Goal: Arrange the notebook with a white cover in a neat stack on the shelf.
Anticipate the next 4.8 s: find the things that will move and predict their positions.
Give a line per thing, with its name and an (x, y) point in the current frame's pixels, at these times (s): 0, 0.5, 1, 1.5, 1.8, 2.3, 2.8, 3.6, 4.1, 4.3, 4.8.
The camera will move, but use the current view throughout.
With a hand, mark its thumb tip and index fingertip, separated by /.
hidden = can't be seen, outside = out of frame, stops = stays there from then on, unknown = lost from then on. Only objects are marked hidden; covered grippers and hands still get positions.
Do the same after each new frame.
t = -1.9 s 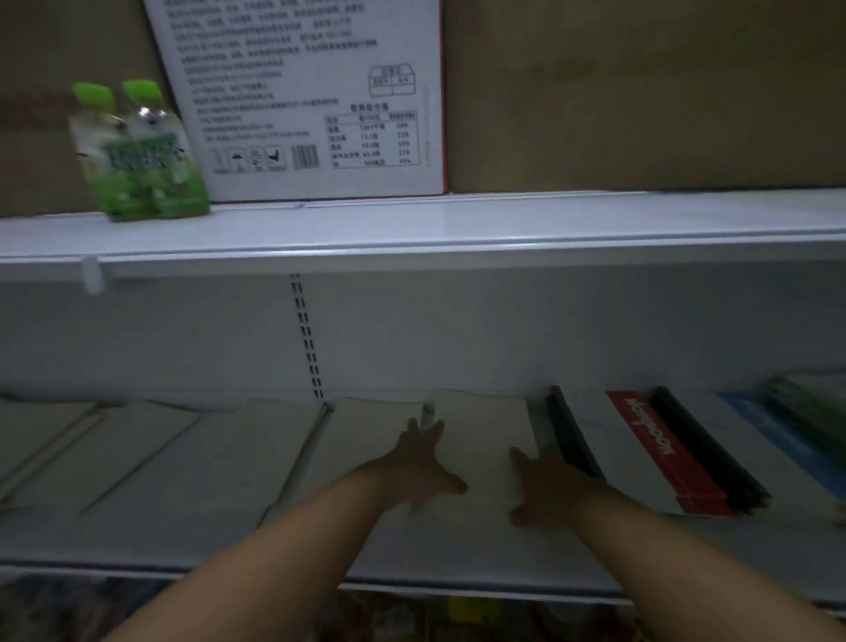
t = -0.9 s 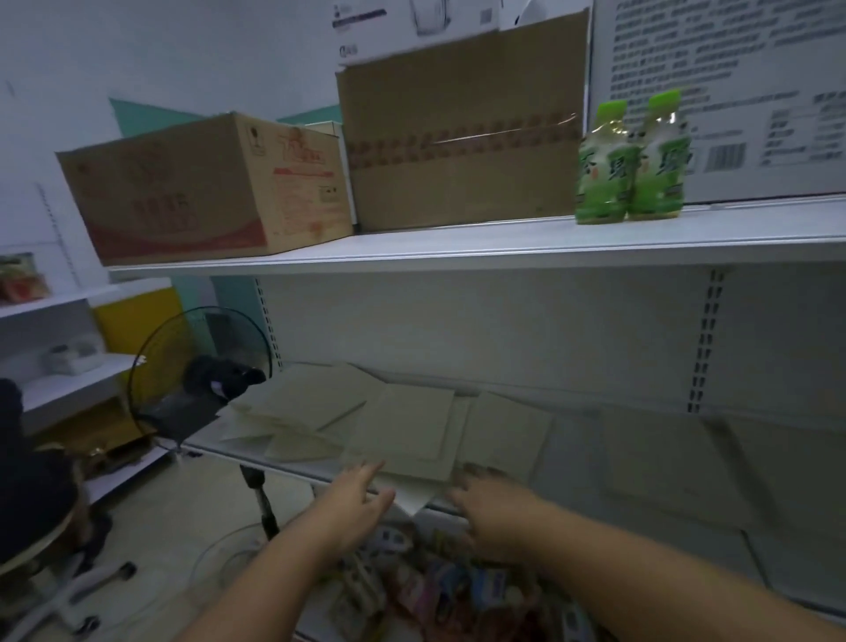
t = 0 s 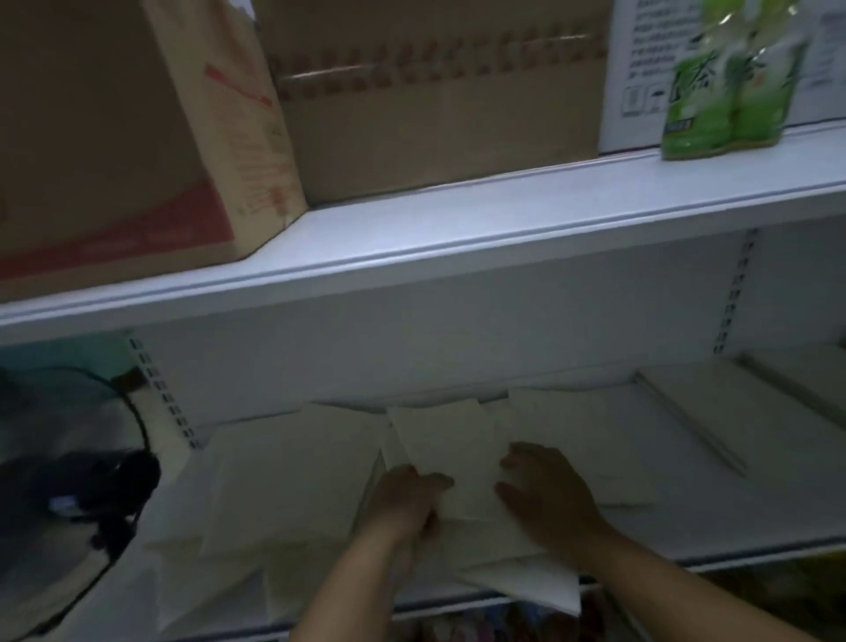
white-cover notebook bundle: (452, 453) (429, 458) (403, 484) (406, 497) (432, 528) (403, 550) (340, 523) (431, 462) (571, 444) (657, 440) outside
white-cover notebook: (489, 529) (501, 474) (493, 472) (488, 474) (418, 525) (391, 551) (328, 523) hidden hidden hidden hidden
white-cover notebook: hidden hidden hidden hidden (501, 463) (482, 470) (445, 453) (462, 454) (601, 423) (703, 417) outside
left hand: (463, 482)/(445, 476) (411, 518)/(396, 478) (397, 530)/(366, 494) (411, 514)/(384, 489) (408, 530)/(354, 524) (349, 563)/(341, 545) (285, 565)/(287, 543) (381, 481)/(396, 468) (532, 436)/(543, 430) unknown
right hand: (487, 478)/(498, 457) (513, 482)/(530, 422) (533, 458)/(526, 434) (533, 448)/(530, 425) (518, 454)/(509, 448) (477, 497)/(491, 457) (480, 449)/(475, 431) (495, 448)/(491, 429) (626, 419)/(607, 392) unknown

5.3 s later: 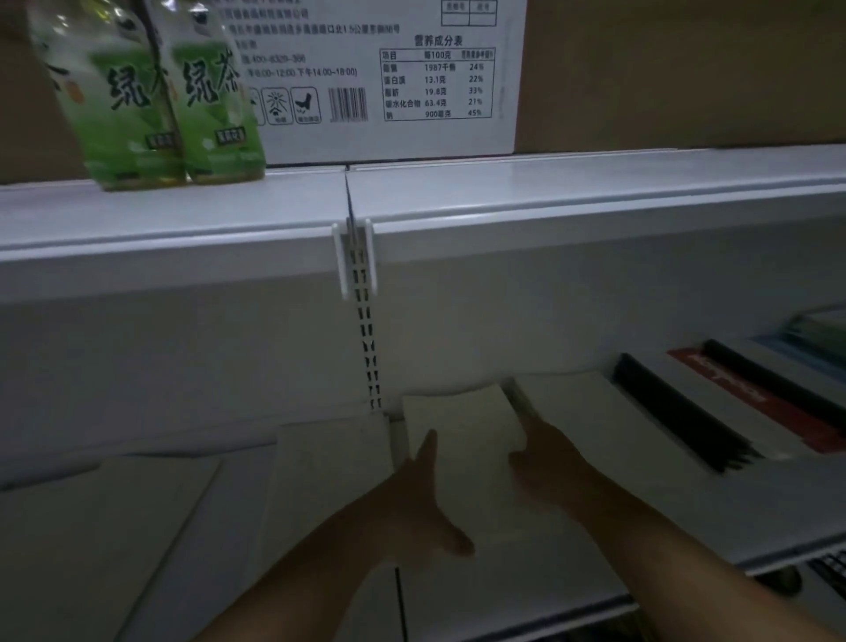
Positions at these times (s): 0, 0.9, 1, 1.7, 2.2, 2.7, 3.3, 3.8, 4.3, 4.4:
white-cover notebook bundle: (476, 463) (482, 445) stops
white-cover notebook: (476, 463) (456, 457) (456, 457) hidden hidden hidden hidden hidden hidden hidden
white-cover notebook bundle: (100, 542) (100, 542) (100, 542) (66, 561) outside outside outside outside outside outside
left hand: (476, 548)/(432, 425) (306, 474)/(318, 455) (225, 509)/(234, 497) (13, 585)/(34, 568) outside outside outside outside outside outside
right hand: (515, 451)/(516, 400) (331, 464)/(316, 424) (251, 541)/(232, 506) (144, 591)/(135, 547) (98, 556)/(131, 519) (40, 560)/(71, 532) (115, 480)/(110, 464) (129, 497)/(160, 474) (98, 490)/(77, 500) (132, 451)/(106, 460)

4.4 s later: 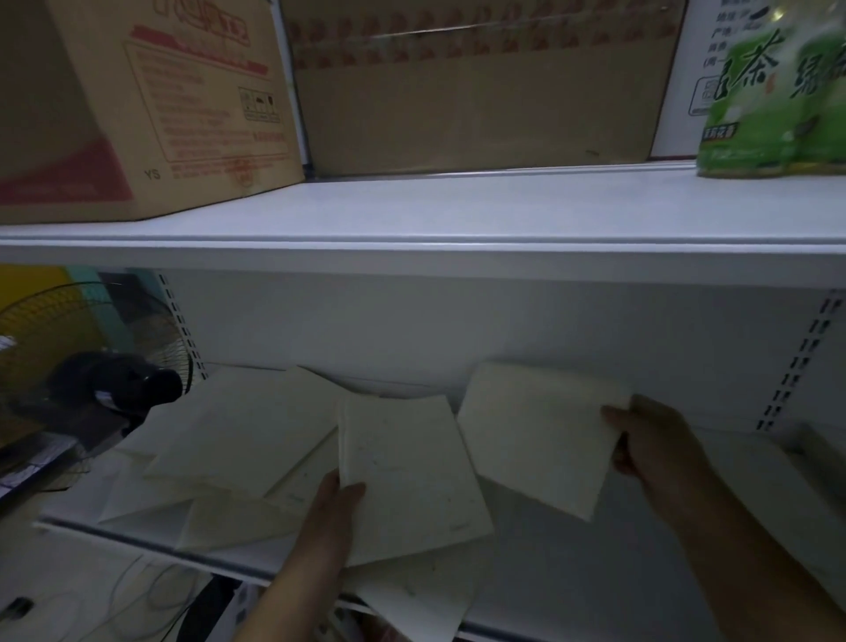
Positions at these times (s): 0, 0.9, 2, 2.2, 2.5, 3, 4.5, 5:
white-cover notebook bundle: (412, 477) (638, 522) (746, 595) (725, 543) (799, 537) (776, 522) (722, 490) (722, 490)
white-cover notebook: (542, 434) (683, 519) outside (843, 558) outside outside hidden hidden
white-cover notebook bundle: (423, 589) (423, 589) (423, 589) (423, 589) (423, 589) (423, 589) (377, 547) (129, 478)
left hand: (362, 483)/(363, 468) (571, 507)/(561, 480) (675, 583)/(658, 525) (669, 551)/(650, 501) (747, 516)/(739, 501) (778, 598)/(731, 449) (312, 563)/(314, 515) (64, 510)/(57, 460)
right hand: (599, 414)/(595, 417) (776, 567)/(746, 554) (682, 454)/(673, 404) (791, 502)/(815, 463) (838, 532)/(826, 487) (804, 508)/(821, 453) (417, 516)/(409, 520) (266, 434)/(345, 408)

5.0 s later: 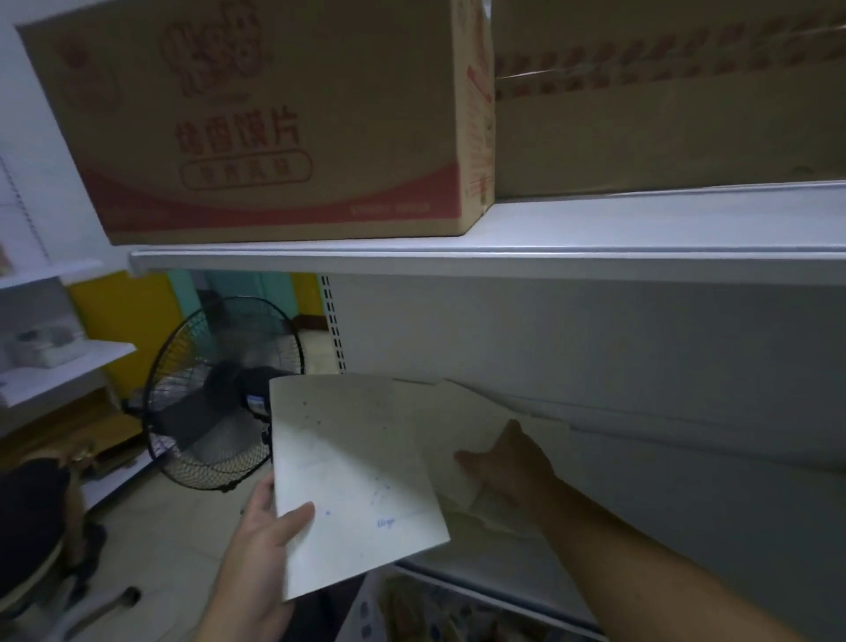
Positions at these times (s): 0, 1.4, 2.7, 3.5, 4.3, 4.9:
white-cover notebook bundle: (354, 479) (341, 441) (487, 472) outside outside outside
left hand: (315, 504)/(305, 456) (298, 448)/(317, 419) (420, 441)/(426, 422) outside outside outside
right hand: (452, 446)/(513, 425) (447, 434)/(449, 437) (521, 498)/(522, 487) outside outside outside

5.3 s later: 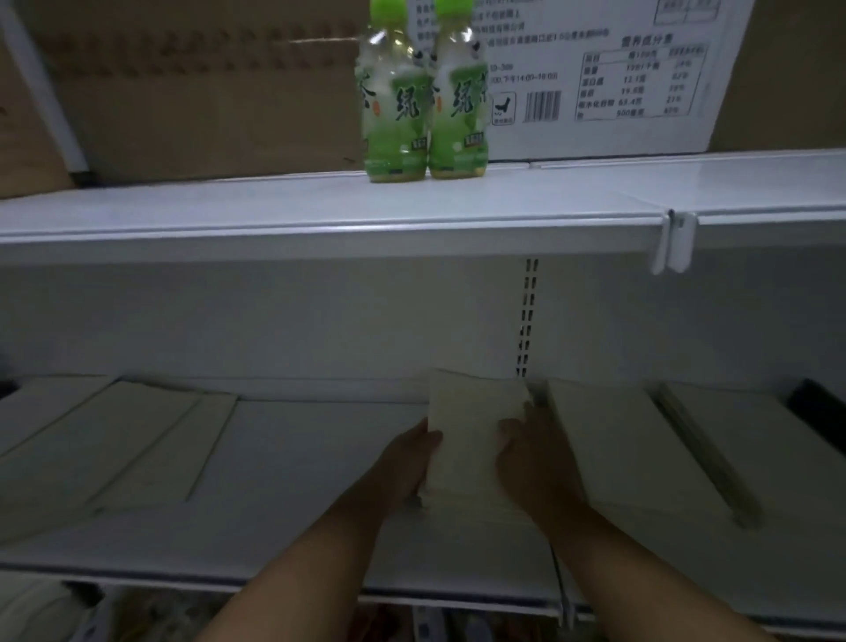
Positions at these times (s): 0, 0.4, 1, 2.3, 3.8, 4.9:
white-cover notebook bundle: hidden (48, 449) (36, 443) outside outside outside
left hand: (445, 435)/(454, 423) (252, 415)/(257, 381) outside/(6, 450) outside outside outside
right hand: (510, 435)/(502, 416) (364, 438)/(371, 397) (80, 477)/(95, 442) outside/(42, 432) (50, 446)/(111, 438) (16, 472)/(44, 451)

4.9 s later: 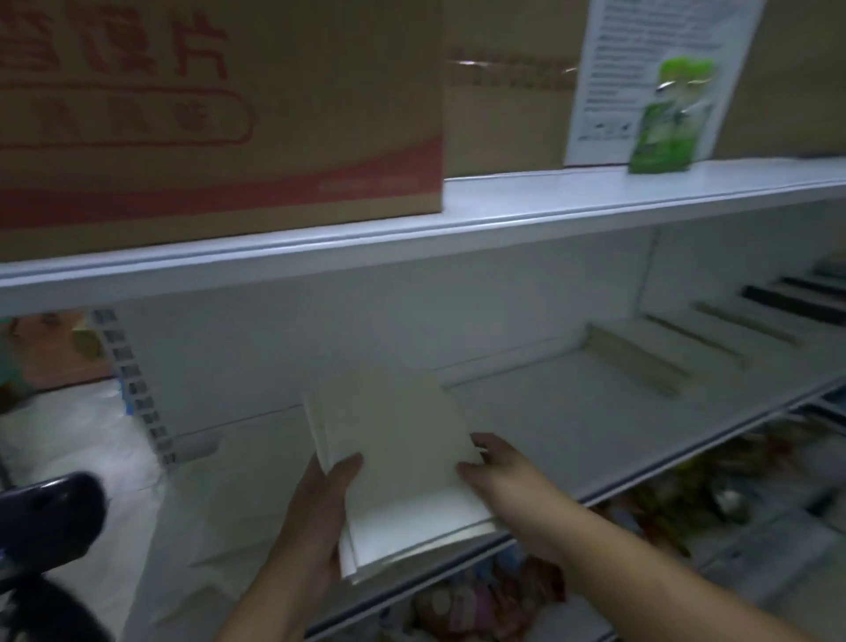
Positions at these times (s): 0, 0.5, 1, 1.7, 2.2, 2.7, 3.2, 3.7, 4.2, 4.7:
white-cover notebook bundle: (397, 466) (740, 437) outside (809, 323) (780, 321) (754, 319) (782, 313) hidden hidden hidden
white-cover notebook: hidden hidden hidden hidden hidden hidden hidden (531, 426) (473, 424) (462, 419)
left hand: (363, 456)/(366, 439) (692, 419)/(696, 420) outside (768, 326)/(758, 328) unknown
right hand: (456, 462)/(454, 440) (759, 442)/(727, 415) outside (828, 325)/(812, 311) unknown

